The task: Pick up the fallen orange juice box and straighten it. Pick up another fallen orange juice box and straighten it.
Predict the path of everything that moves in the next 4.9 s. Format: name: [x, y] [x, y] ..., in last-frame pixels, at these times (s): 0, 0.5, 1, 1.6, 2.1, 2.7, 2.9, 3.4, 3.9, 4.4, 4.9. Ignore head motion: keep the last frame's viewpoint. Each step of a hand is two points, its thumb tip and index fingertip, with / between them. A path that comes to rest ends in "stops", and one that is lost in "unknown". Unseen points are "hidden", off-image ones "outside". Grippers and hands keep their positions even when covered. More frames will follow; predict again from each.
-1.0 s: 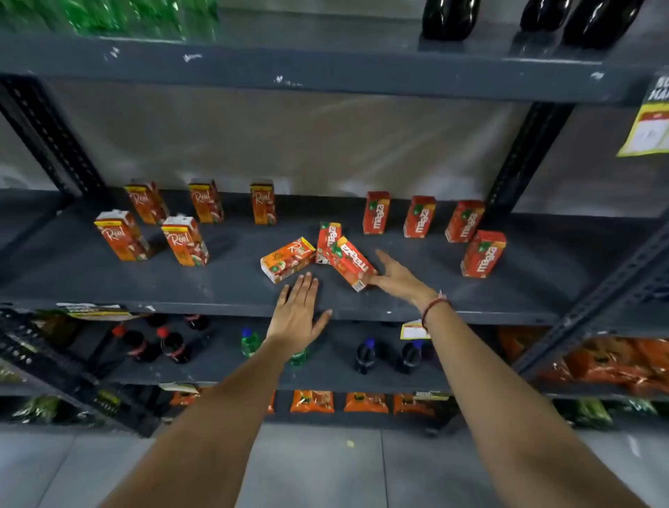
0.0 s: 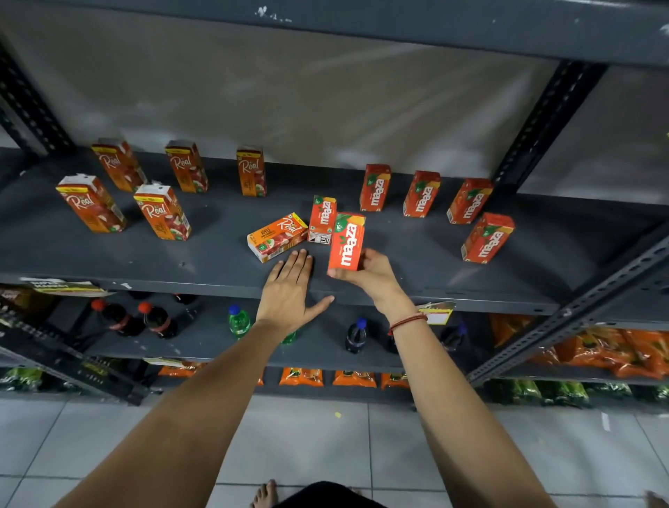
orange Maaza juice box: [347, 242] [341, 246] [422, 233] [435, 232] stops
orange Maaza juice box: [322, 219] [322, 219] [322, 219] [322, 219] [322, 217] [318, 217] [321, 220] [327, 236] [370, 232] [385, 229] [385, 228]
left hand: [331, 294]/[304, 262] [330, 294]/[304, 263] [330, 294]/[305, 261] [331, 292]/[303, 264] [330, 293]/[304, 265] [331, 294]/[305, 263] [331, 294]/[304, 263] [330, 294]/[305, 263] [330, 299]/[304, 268] [331, 293]/[305, 261] [268, 280]/[264, 268]
right hand: [329, 274]/[344, 260] [324, 276]/[342, 261] [406, 259]/[425, 244] [420, 261]/[446, 252] [311, 219]/[322, 226] [304, 235]/[324, 228] [303, 246]/[323, 237] [313, 260]/[324, 256] [351, 260]/[368, 243] [372, 253]/[387, 234] [320, 247]/[331, 247]

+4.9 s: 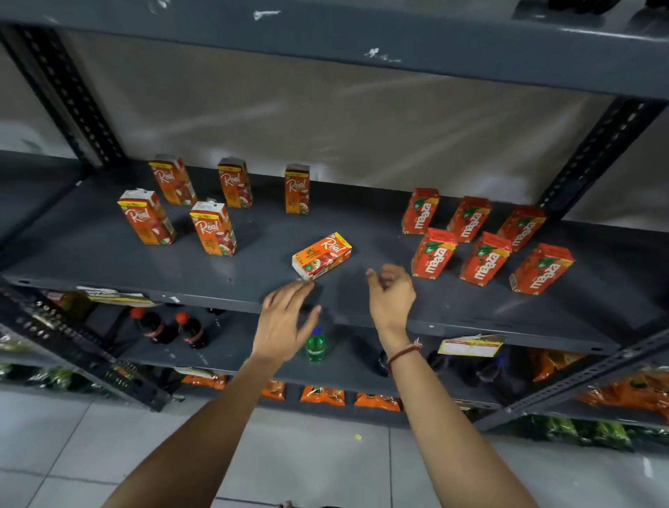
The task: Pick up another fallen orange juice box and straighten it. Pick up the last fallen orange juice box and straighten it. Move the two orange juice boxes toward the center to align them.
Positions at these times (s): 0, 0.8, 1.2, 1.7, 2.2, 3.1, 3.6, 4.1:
orange Real juice box: [321, 256] [305, 245] [295, 248] [296, 238] [286, 234] stops
left hand: [319, 302]/[311, 288] [274, 286]/[265, 273] [272, 286]/[265, 271] [272, 286]/[264, 272] [273, 286]/[265, 275] [410, 293]/[392, 265] [441, 272]/[416, 265] [436, 276]/[413, 269]
right hand: [370, 270]/[380, 270] [282, 255]/[311, 253] [279, 274]/[307, 255] [279, 264]/[301, 246] [277, 260]/[291, 238] [467, 281]/[494, 282] [463, 273]/[487, 271] [458, 281]/[483, 274]

